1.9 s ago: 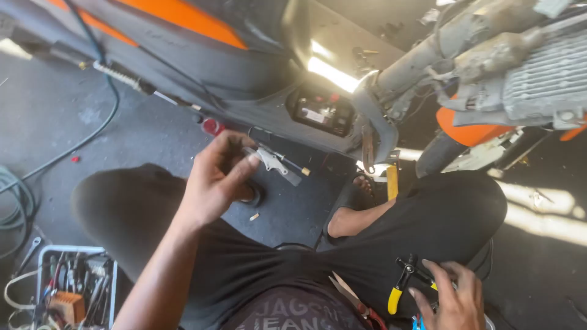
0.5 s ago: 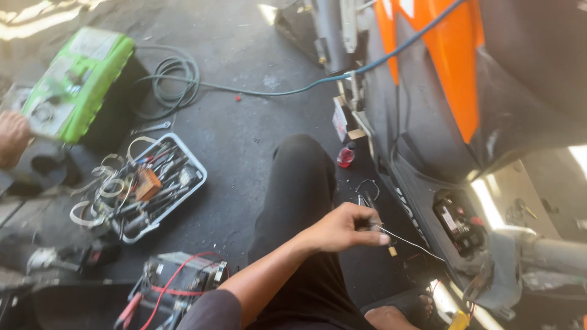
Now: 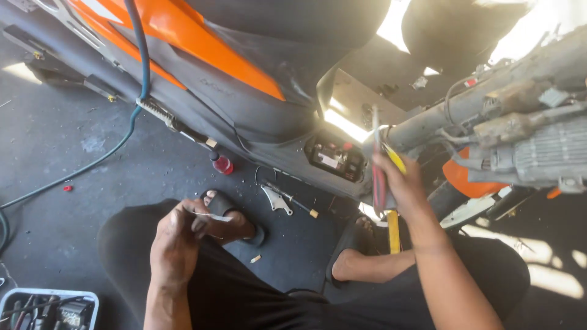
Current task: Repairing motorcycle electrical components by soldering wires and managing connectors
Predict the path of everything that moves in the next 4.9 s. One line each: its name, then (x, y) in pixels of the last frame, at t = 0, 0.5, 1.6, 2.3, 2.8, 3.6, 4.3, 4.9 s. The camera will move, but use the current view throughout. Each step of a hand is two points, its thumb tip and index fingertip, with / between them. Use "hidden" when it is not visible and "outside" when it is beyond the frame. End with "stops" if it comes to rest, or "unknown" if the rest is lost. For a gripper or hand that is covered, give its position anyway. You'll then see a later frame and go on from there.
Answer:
soldering iron with black and orange handle: (293, 201) (293, 201) (293, 201) (293, 201) (289, 202) (326, 224) (513, 278) outside
silver solder wire: (207, 215) (211, 205) (246, 210) (212, 157) (208, 172) (195, 164) (200, 149) (339, 131)
yellow-handled pliers and red-handled scissors: (383, 163) (346, 110) (344, 122) stops
left hand: (173, 217)/(204, 220) (175, 200)/(207, 212) (226, 227)/(230, 221) (208, 170)/(209, 160) (204, 183)/(204, 175) (183, 195)/(184, 170) (198, 168)/(197, 161) (318, 143)/(320, 131)
right hand: (374, 154)/(375, 166) (341, 115)/(354, 117) (276, 190)/(269, 187) (280, 221)/(280, 228) (304, 197)/(298, 207) (339, 217)/(335, 220) (537, 282)/(523, 272) outside

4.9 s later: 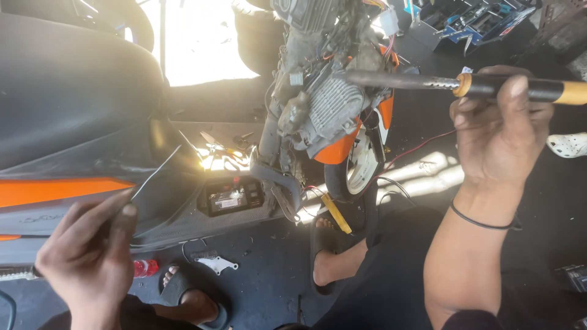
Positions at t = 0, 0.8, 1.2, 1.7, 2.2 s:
soldering iron with black and orange handle: (468, 85) (429, 80) (421, 76) (403, 84) (394, 83)
silver solder wire: (145, 182) (249, 78) (261, 75) (265, 74) (260, 75)
left hand: (130, 203)/(124, 193) (240, 83)/(243, 76) (249, 82)/(251, 75) (253, 79)/(257, 76) (246, 82)/(253, 77)
right hand: (515, 83)/(485, 78) (459, 62)/(443, 72) (452, 62)/(439, 74) (426, 74)/(422, 80) (416, 74)/(414, 84)

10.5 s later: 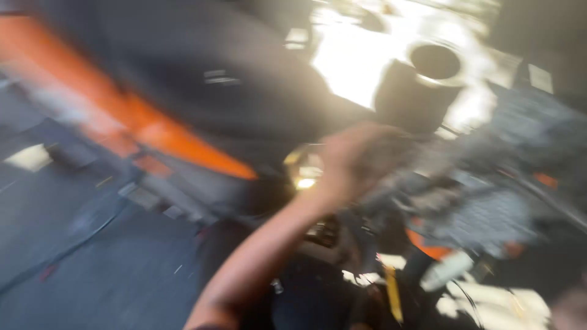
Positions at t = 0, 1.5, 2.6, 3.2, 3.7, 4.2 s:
left hand: (401, 154)/(401, 134) (416, 152)/(421, 149) stops

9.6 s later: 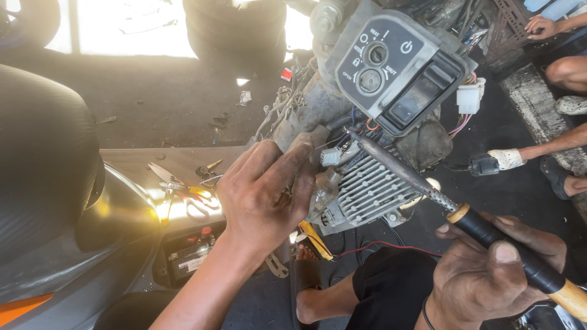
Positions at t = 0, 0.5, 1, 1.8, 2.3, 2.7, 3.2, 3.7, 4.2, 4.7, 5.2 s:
right hand: (505, 244)/(505, 233) (501, 245)/(505, 234) (500, 245)/(509, 237) (526, 242)/(527, 231) (513, 240)/(523, 232) (523, 238)/(528, 228) (520, 236)/(524, 227) (514, 241)/(520, 230) (517, 242)/(524, 232) (510, 241)/(521, 230) (513, 251)/(513, 241)

